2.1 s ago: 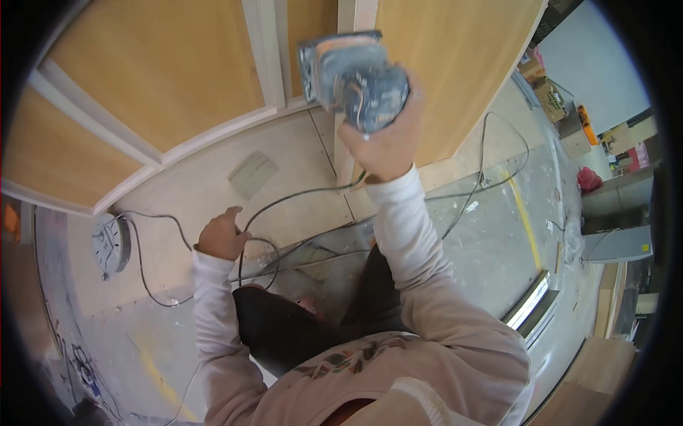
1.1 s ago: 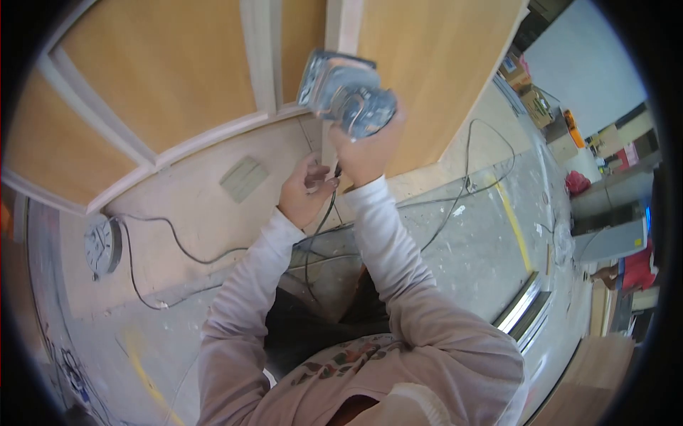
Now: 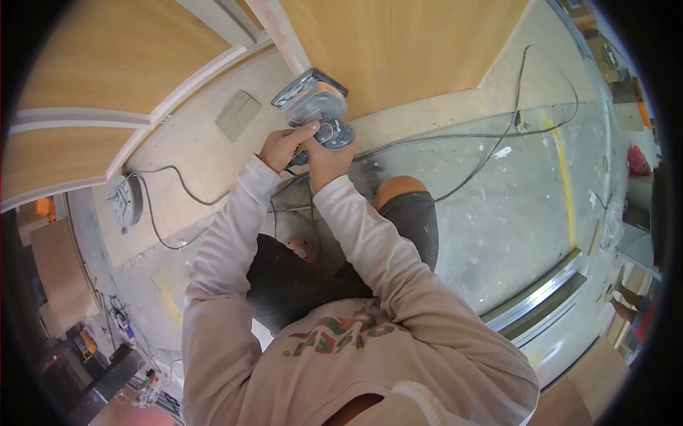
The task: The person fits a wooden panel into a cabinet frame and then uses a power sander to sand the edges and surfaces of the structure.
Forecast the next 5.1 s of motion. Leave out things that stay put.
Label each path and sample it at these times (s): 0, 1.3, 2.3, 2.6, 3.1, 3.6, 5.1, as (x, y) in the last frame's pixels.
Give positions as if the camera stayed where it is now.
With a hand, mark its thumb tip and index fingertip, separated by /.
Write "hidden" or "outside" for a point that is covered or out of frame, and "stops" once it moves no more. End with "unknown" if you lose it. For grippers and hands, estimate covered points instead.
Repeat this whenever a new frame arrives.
blue-grey corded power sander: (316, 111) (311, 135) (328, 140) (329, 135) (332, 128) (323, 133) (318, 134)
left hand: (312, 122)/(317, 130) (314, 144)/(318, 149) (341, 148)/(349, 159) (339, 138)/(348, 151) (345, 135)/(351, 149) (336, 143)/(338, 147) (334, 143)/(334, 148)
right hand: (300, 129)/(340, 121) (303, 156)/(334, 148) (326, 163)/(353, 144) (327, 161)/(354, 139) (332, 152)/(353, 131) (320, 156)/(345, 137) (315, 156)/(336, 142)

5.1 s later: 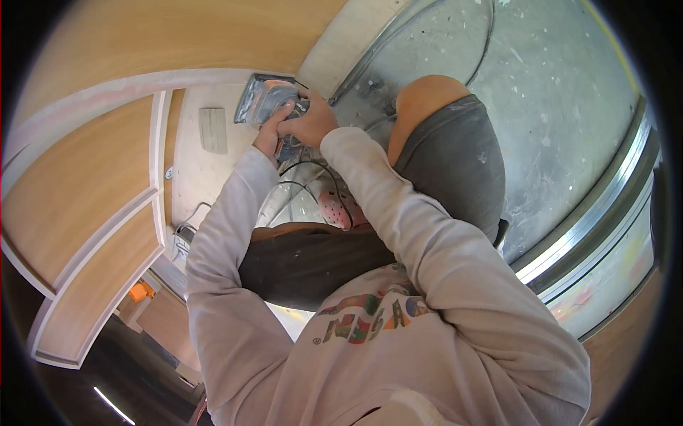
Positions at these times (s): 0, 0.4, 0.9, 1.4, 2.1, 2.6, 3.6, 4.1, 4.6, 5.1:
blue-grey corded power sander: (272, 103) (270, 104) (274, 103) (271, 105) (270, 103) (254, 125) (270, 103) (266, 105) (259, 102) (251, 101)
left hand: (291, 100)/(300, 102) (291, 104)/(299, 105) (295, 101)/(304, 102) (291, 98)/(303, 101) (291, 97)/(301, 100) (271, 124)/(279, 123) (292, 99)/(300, 103) (287, 102)/(297, 106) (278, 100)/(291, 102) (267, 101)/(279, 102)
right hand: (281, 127)/(302, 93) (280, 130)/(304, 96) (284, 126)/(303, 91) (282, 124)/(301, 90) (281, 124)/(302, 91) (266, 150)/(281, 106) (280, 124)/(299, 91) (275, 127)/(295, 91) (270, 125)/(291, 86) (259, 127)/(285, 87)

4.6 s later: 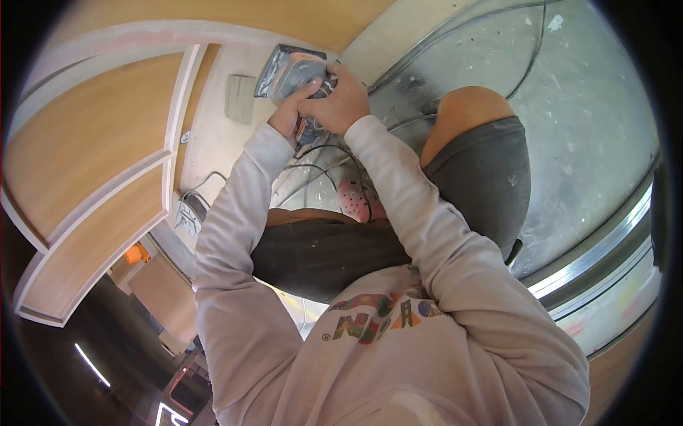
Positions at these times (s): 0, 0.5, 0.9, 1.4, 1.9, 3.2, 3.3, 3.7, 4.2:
blue-grey corded power sander: (295, 77) (286, 74) (294, 75) (272, 83) (288, 78) (243, 85) (247, 90) (276, 89) (257, 93)
left hand: (316, 77)/(328, 83) (305, 76)/(316, 80) (311, 77)/(322, 81) (272, 87)/(294, 82) (293, 80)/(316, 83) (242, 92)/(282, 107) (242, 90)/(278, 92) (278, 94)/(299, 86) (264, 95)/(289, 87)
right hand: (303, 102)/(331, 67) (292, 102)/(324, 66) (298, 98)/(329, 68) (271, 111)/(301, 67) (293, 96)/(320, 66) (247, 110)/(269, 72) (250, 113)/(269, 76) (283, 124)/(303, 79) (278, 124)/(268, 89)

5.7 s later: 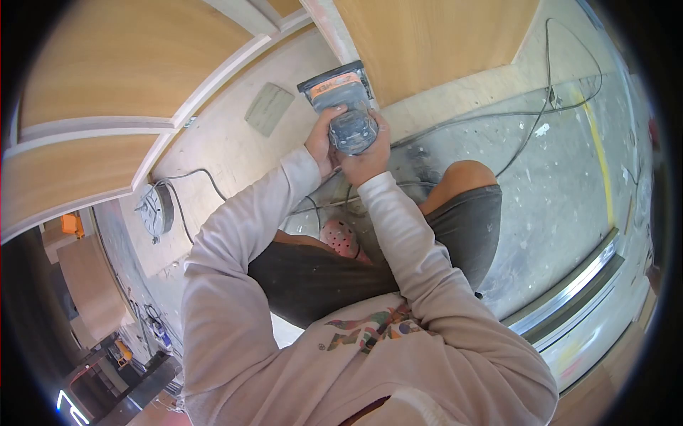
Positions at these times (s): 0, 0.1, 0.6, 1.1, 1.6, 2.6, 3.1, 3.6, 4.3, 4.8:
blue-grey corded power sander: (343, 105) (339, 100) (329, 91) (325, 84) (342, 102) (310, 60) (328, 79) (310, 83) (332, 83) (327, 85)
left hand: (338, 106)/(357, 111) (337, 102)/(356, 107) (322, 90)/(343, 91) (317, 84)/(341, 87) (340, 96)/(360, 103) (288, 53)/(331, 57) (317, 80)/(341, 87) (295, 85)/(319, 86) (321, 92)/(343, 91) (316, 93)/(340, 88)
right hand: (336, 142)/(371, 110) (337, 138)/(371, 106) (328, 132)/(361, 94) (322, 128)/(360, 85) (337, 139)/(368, 104) (309, 109)/(344, 58) (325, 126)/(360, 80) (316, 126)/(344, 79) (336, 122)/(369, 84) (333, 127)/(365, 84)

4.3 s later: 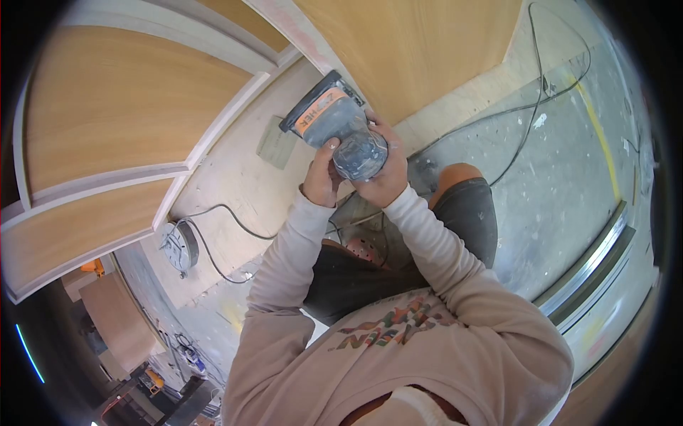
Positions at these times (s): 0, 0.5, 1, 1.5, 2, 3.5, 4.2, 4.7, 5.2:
blue-grey corded power sander: (337, 125) (334, 128) (332, 125) (329, 119) (324, 113) (300, 92) (269, 64) (302, 89) (297, 83)
left hand: (329, 136)/(348, 128) (325, 139)/(345, 126) (324, 137)/(344, 124) (316, 128)/(344, 122) (306, 125)/(342, 124) (281, 138)/(315, 125) (274, 138)/(305, 116) (281, 119)/(309, 99) (279, 119)/(306, 99)
right hand: (346, 162)/(373, 124) (345, 165)/(369, 125) (341, 166)/(368, 124) (336, 160)/(364, 113) (330, 156)/(358, 108) (311, 142)/(341, 85) (282, 123)/(305, 47) (312, 137)/(337, 84) (312, 132)/(333, 73)

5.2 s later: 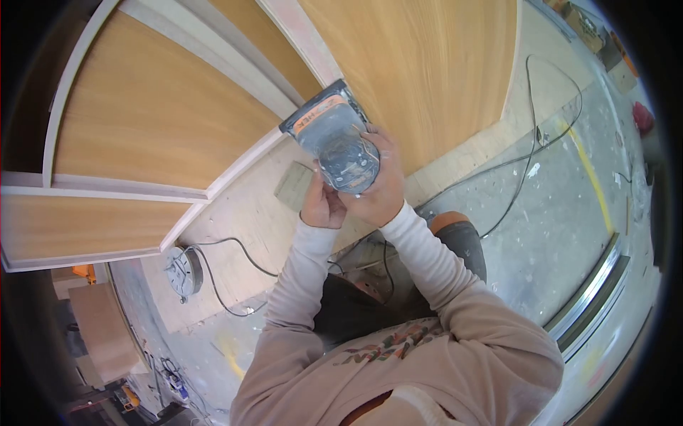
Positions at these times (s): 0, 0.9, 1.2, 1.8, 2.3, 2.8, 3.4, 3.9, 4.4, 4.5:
blue-grey corded power sander: (334, 135) (314, 124) (320, 138) (305, 113) (301, 97) (283, 68) (260, 43) (248, 13) (265, 60) (261, 46)
left hand: (314, 164)/(337, 150) (288, 147)/(312, 134) (294, 159)/(318, 145) (277, 137)/(304, 122) (274, 128)/(301, 112) (257, 100)/(291, 81) (234, 71)/(276, 51) (223, 44)/(269, 28) (238, 90)/(274, 70) (233, 76)/(271, 57)
right hand: (342, 178)/(367, 131) (323, 169)/(348, 111) (332, 177)/(355, 122) (319, 161)/(340, 98) (315, 146)/(336, 78) (308, 119)/(321, 39) (286, 95)/(295, 12) (264, 65)/outside (284, 113)/(305, 32) (279, 99)/(301, 16)

